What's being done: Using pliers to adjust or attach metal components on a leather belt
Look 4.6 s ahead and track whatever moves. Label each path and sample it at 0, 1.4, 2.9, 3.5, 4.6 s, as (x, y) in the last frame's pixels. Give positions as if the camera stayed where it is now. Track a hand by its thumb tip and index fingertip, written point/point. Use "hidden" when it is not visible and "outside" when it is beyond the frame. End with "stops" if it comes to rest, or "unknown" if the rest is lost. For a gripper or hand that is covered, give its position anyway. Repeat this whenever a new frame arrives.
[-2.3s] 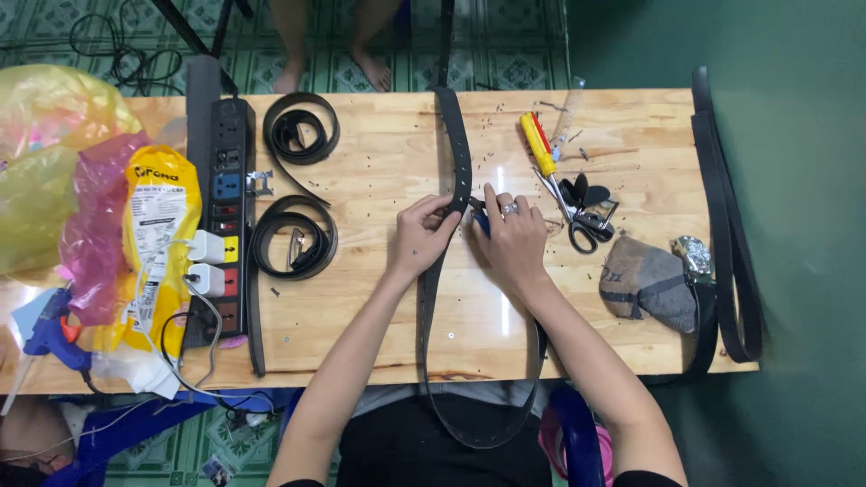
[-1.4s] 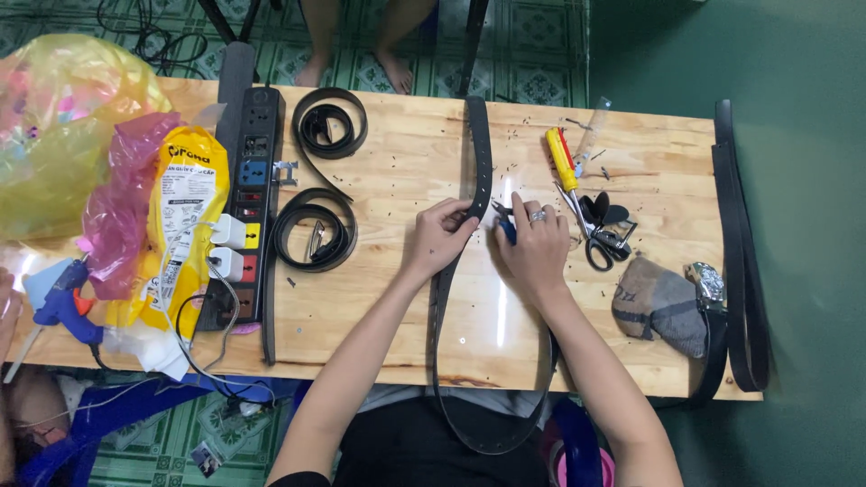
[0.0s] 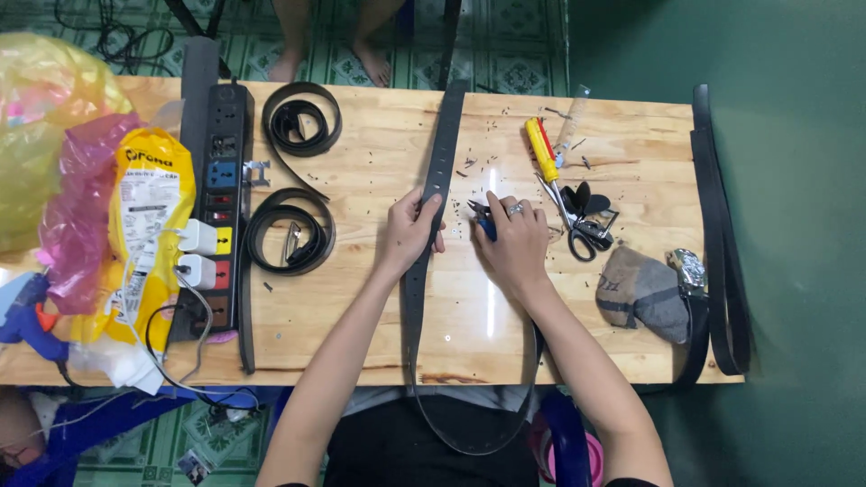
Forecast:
blue-handled pliers: (484, 221) (488, 221) (484, 221) (478, 217) (520, 225)
left hand: (438, 197)/(444, 212) (445, 206)/(450, 219) (446, 203)/(451, 197) (448, 204)/(453, 202) (445, 192)/(458, 200)
right hand: (478, 225)/(488, 196) (473, 218)/(487, 190) (476, 223)/(464, 202) (480, 220)/(468, 203) (517, 206)/(496, 201)

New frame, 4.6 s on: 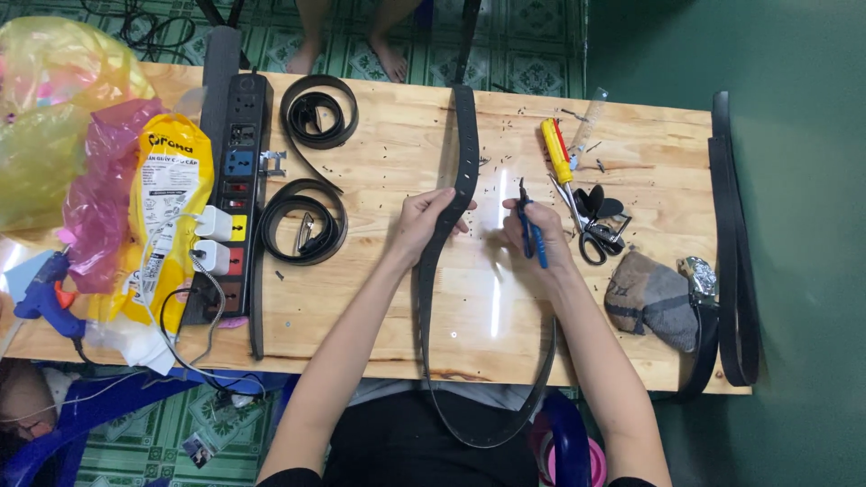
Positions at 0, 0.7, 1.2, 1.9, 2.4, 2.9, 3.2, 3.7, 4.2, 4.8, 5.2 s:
blue-handled pliers: (529, 225) (507, 223) (495, 226) (491, 237) stops
right hand: (528, 205)/(506, 200) (515, 205)/(484, 201) (506, 218)/(469, 210) (500, 216)/(468, 227) (499, 215)/(465, 228) (495, 221)/(472, 228) (494, 221)/(472, 230) (493, 225)/(469, 225) (496, 218)/(469, 217) stops

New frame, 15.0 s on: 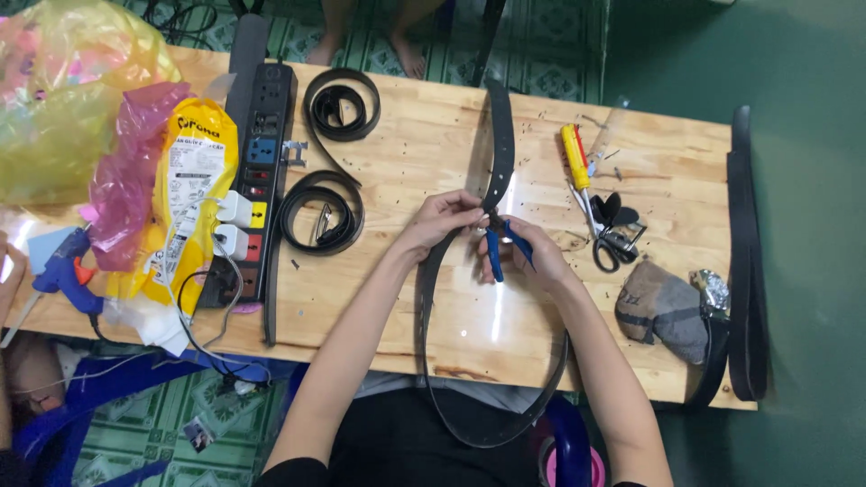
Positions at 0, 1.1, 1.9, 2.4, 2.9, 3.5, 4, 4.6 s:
black perforated leather belt: (426, 281) (437, 275) (435, 271) (430, 274) (429, 265) (420, 267) (430, 261) (435, 264)
blue-handled pliers: (501, 241) (499, 234) (502, 236) (513, 226) (527, 222) (531, 214) (519, 216) (521, 217)
left hand: (485, 212)/(485, 202) (492, 216)/(489, 199) (479, 192)/(485, 189) (466, 180)/(471, 188) (444, 169)/(458, 171) (453, 179)/(455, 177) (469, 193)/(441, 160) (473, 197)/(464, 163)
right hand: (509, 222)/(479, 222) (507, 218)/(481, 221) (509, 218)/(479, 220) (526, 214)/(495, 206) (538, 207)/(511, 199) (519, 216)/(536, 184) (513, 227)/(523, 202) (512, 218)/(516, 200)

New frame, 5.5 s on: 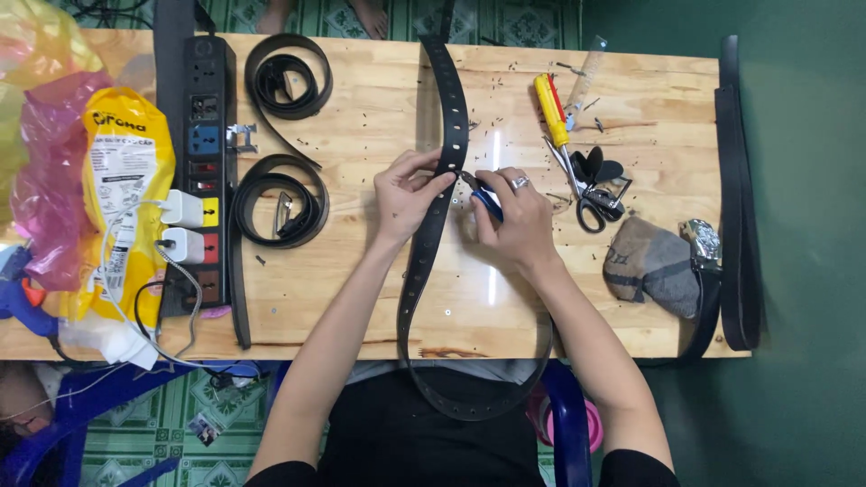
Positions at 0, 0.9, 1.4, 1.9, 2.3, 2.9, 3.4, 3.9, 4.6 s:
black perforated leather belt: (421, 257) (422, 265) (421, 268) (403, 284) (406, 283) (409, 283) (414, 278) stops
blue-handled pliers: (483, 198) (473, 200) (477, 194) (488, 191) (485, 189) (468, 192) (475, 193) (478, 185) (514, 173)
left hand: (457, 174)/(441, 147) (455, 173)/(448, 155) (445, 168)/(434, 146) (437, 177)/(432, 163) (437, 176)/(429, 156) (431, 175)/(425, 156) (433, 173)/(426, 154) (425, 175)/(418, 148) (467, 197)/(425, 138)
right hand: (474, 196)/(478, 177) (465, 198)/(467, 175) (469, 198)/(469, 175) (475, 191)/(477, 170) (472, 190)/(475, 168) (460, 193)/(459, 168) (468, 192)/(469, 170) (473, 187)/(475, 167) (534, 158)/(505, 139)

